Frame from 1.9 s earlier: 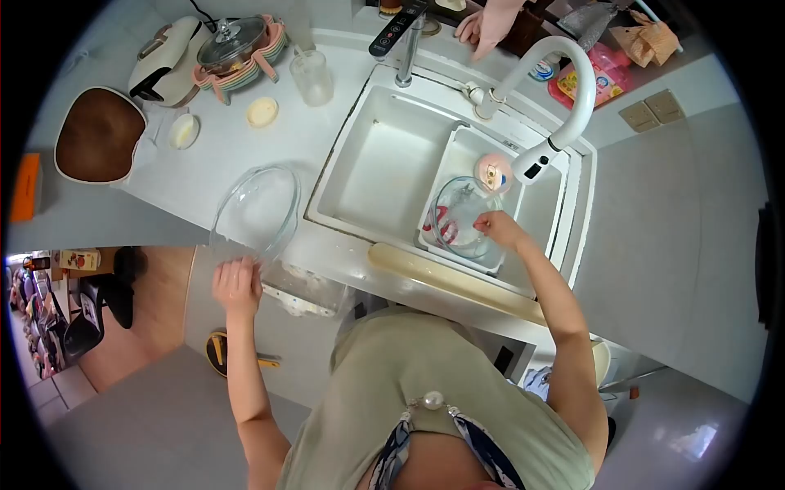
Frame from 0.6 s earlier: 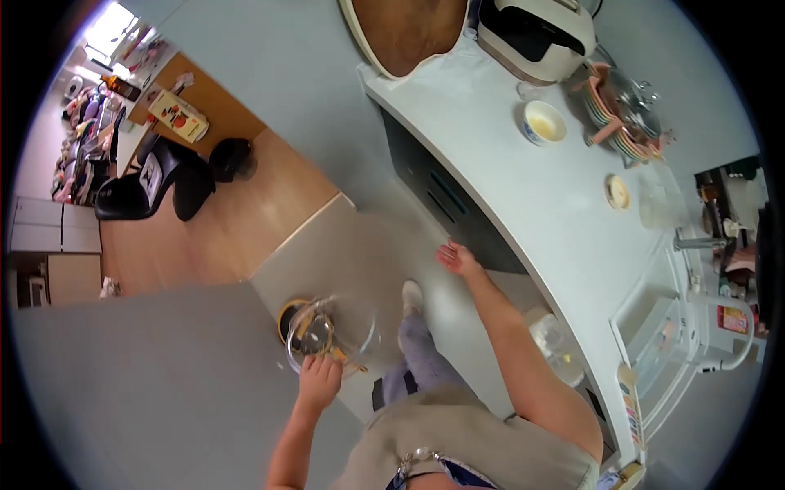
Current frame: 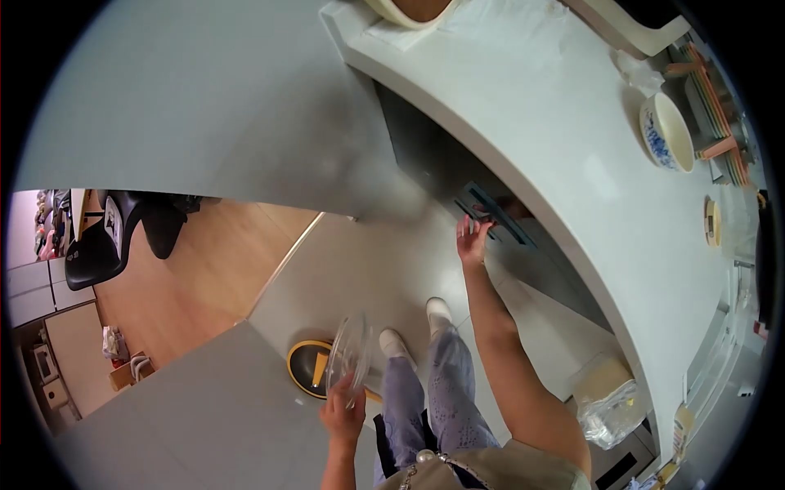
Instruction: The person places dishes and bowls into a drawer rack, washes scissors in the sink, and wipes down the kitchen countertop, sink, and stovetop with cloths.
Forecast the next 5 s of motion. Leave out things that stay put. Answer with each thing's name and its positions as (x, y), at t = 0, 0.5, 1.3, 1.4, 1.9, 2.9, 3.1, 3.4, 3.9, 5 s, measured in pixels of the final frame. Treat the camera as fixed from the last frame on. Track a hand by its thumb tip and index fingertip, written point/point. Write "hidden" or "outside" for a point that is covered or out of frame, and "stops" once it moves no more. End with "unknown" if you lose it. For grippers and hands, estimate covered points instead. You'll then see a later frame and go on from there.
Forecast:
shallow oval glass dish: (350, 358) (337, 343) (412, 245) (423, 230) (446, 203) hidden hidden hidden hidden hidden
deep glass baking dish: (706, 384) (706, 384) (706, 384) (706, 384) (706, 384) (706, 384) (706, 384) (701, 380) (714, 404) (714, 393)
lower dish rack drawer: (477, 220) (453, 235) (434, 268) stops
left hand: (359, 389)/(350, 384) (338, 371)/(332, 368) (405, 267)/(396, 264) (414, 253)/(402, 252) (441, 220)/(431, 220) (400, 324)/(403, 313) (403, 392)/(403, 375) (626, 426)/(628, 404) (720, 410)/(726, 396) (723, 359)/(716, 369)
right hand: (491, 223)/(481, 217) (467, 248)/(451, 249) (409, 313)/(397, 319) (415, 322)/(403, 327) (453, 360)/(444, 357) outside/(672, 482) (702, 445)/(705, 438) (681, 393)/(682, 384) (714, 406)/(708, 408) (717, 405)/(710, 412)

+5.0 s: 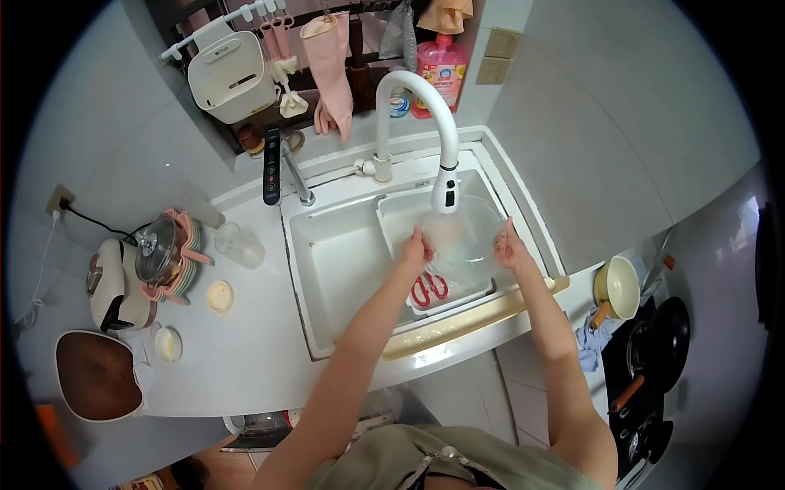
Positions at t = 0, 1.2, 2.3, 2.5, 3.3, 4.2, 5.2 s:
deep glass baking dish: (466, 239) (425, 249) (433, 251) (424, 253) (194, 470) (246, 424) (245, 421)
left hand: (415, 224)/(426, 238) (394, 247)/(395, 242) (409, 215)/(398, 223) (405, 217)/(386, 212) (161, 479)/(176, 454) (232, 435)/(228, 434) (242, 430)/(240, 433)
right hand: (510, 216)/(507, 237) (410, 264)/(412, 243) (482, 241)/(462, 268) (474, 254)/(427, 265) outside/(225, 471) (280, 430)/(276, 428) (268, 429)/(262, 428)

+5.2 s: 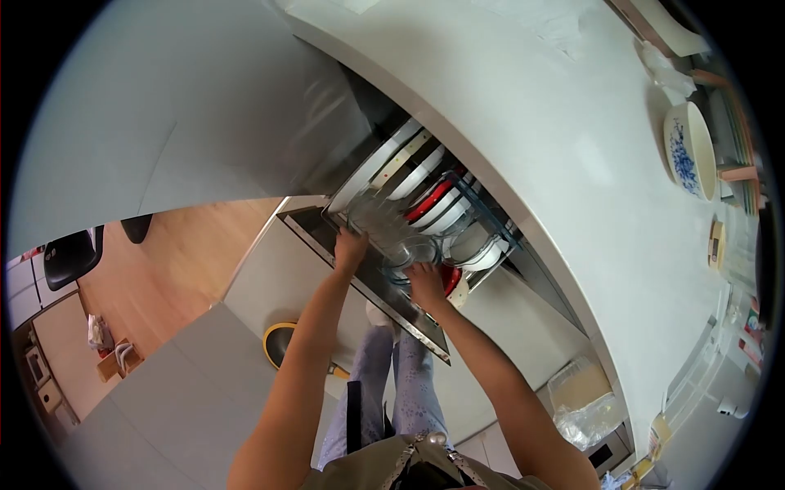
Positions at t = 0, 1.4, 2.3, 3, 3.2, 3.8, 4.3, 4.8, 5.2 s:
pink and white cartoon bowl: (685, 358) (685, 358) (684, 359) (683, 360) (684, 352) (688, 379) (702, 374) (689, 349) (692, 353)
red-handled scissors: (670, 387) (670, 387) (670, 387) (670, 387) (670, 387) (691, 396) (697, 410) (700, 405) (691, 408)
left hand: (365, 235)/(345, 228) (503, 265)/(511, 253) (701, 393)/(712, 376) (692, 382)/(691, 376) (691, 374)/(691, 372) (692, 393)/(689, 396) (696, 394)/(698, 377) (680, 364)/(677, 348) (706, 399)/(702, 385)
right hand: (414, 284)/(406, 272) (685, 428)/(687, 423) (701, 375)/(696, 367) (670, 374)/(668, 367) (662, 360)/(664, 353) (693, 391)/(684, 395) (698, 405)/(693, 407) (701, 396)/(699, 401) (698, 397)/(688, 407)

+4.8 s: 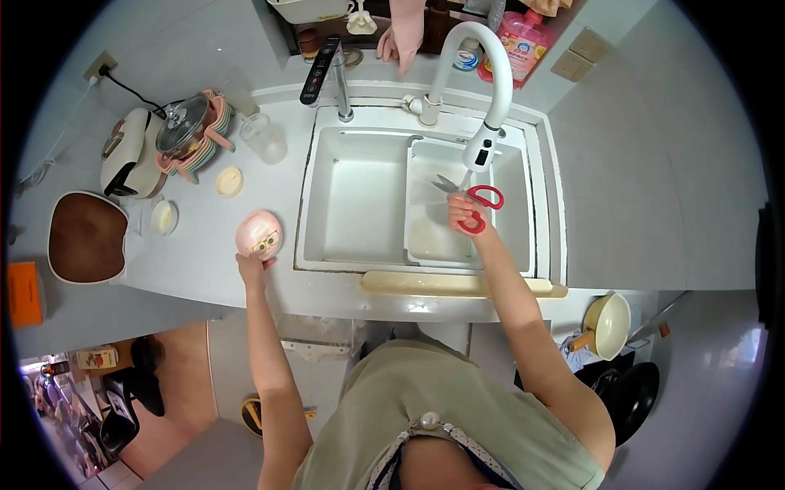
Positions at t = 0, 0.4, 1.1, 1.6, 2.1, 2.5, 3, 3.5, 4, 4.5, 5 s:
red-handled scissors: (467, 201) (442, 223) (370, 246) (352, 243) (344, 247) (333, 250) (324, 262) (343, 232) (354, 229) (396, 263) (408, 442)
pale green chopsticks: hidden hidden (447, 194) (487, 228) (488, 207) (459, 220) (398, 97) (373, 208) (413, 194) (415, 176) (420, 404)
left hand: (255, 251)/(250, 247) (326, 222)/(325, 220) (372, 250)/(368, 243) (356, 243)/(356, 241) (344, 245)/(344, 245) (332, 252)/(334, 248) (326, 262)/(327, 260) (350, 217)/(356, 227) (367, 240)/(365, 244) (343, 363)/(346, 349) (370, 326)/(354, 309)
right hand: (464, 194)/(466, 200) (437, 205)/(440, 226) (444, 213)/(448, 205) (482, 209)/(468, 215) (487, 213)/(483, 204) (455, 228)/(456, 221) (386, 100)/(391, 98) (338, 190)/(351, 201) (385, 196)/(383, 188) (390, 213)/(402, 209) (399, 425)/(408, 408)

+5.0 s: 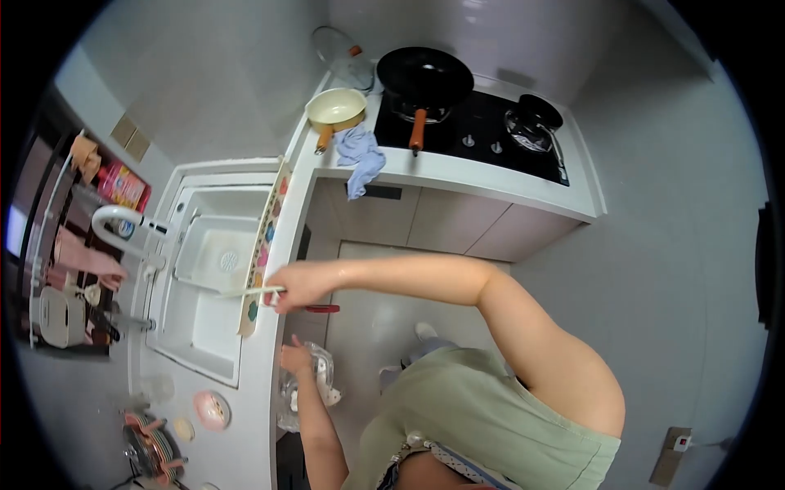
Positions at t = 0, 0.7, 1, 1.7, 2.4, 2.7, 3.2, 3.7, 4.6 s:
red-handled scissors: (312, 307) (326, 307) (310, 340) (333, 363) hidden hidden hidden hidden hidden
pale green chopsticks: (259, 292) (304, 293) (302, 330) (320, 356) (348, 308) (394, 290) (432, 279) (477, 265) (520, 218)
beige cabinet door: (299, 358) (319, 371) (338, 383) (347, 392) (330, 378) (301, 363) stops
pull-out spice and utensil drawer: (527, 235) (527, 235) (527, 235) (527, 235) (527, 235) (527, 235) (527, 235) (547, 234) (542, 269)
left hand: (295, 336)/(284, 348) (312, 360)/(301, 356) (326, 371)/(319, 366) (331, 378)/(326, 374) (322, 364)/(309, 359) (381, 331)/(366, 323) (436, 289)/(437, 307) (477, 282)/(475, 299) (518, 223)/(510, 228)
right hand: (281, 313)/(274, 304) (321, 308)/(321, 304) (318, 341)/(313, 337) (333, 365)/(332, 363) (351, 315)/(359, 315) (383, 277)/(382, 293) (504, 249)/(517, 237) (539, 211)/(540, 221) (551, 286)/(554, 280)

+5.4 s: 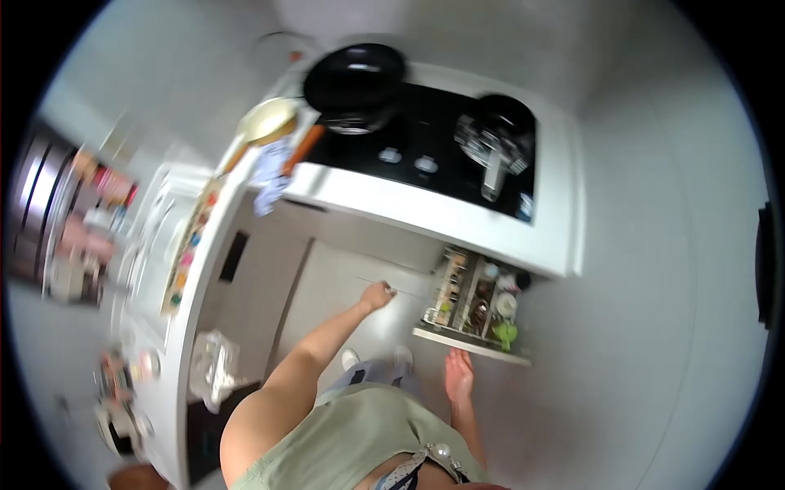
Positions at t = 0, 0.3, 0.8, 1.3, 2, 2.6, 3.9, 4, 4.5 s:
pink and white cartoon bowl: (147, 365) (147, 365) (147, 365) (147, 365) (137, 335) (156, 282) (198, 469) (202, 472) (218, 486)
upper dish rack drawer: hidden hidden (210, 441) (210, 441) (210, 441) (210, 441) (220, 461) (230, 459) (239, 466)
pull-out spice and utensil drawer: (476, 312) (471, 291) (459, 272) hidden hidden hidden hidden hidden hidden
left hand: (396, 292)/(387, 290) (316, 336)/(312, 337) (300, 435)/(307, 439) (287, 448)/(291, 448) (278, 479)/(281, 477) (257, 473)/(261, 470) (220, 467)/(224, 464) (234, 468)/(237, 465) (247, 478)/(251, 475)
right hand: (461, 356)/(463, 344) (475, 298)/(471, 292) (474, 231)/(474, 228) (264, 330)/(258, 315) (138, 341)/(142, 339) (148, 280)/(153, 276) (196, 468)/(194, 465) (201, 472)/(199, 470) (220, 489)/outside

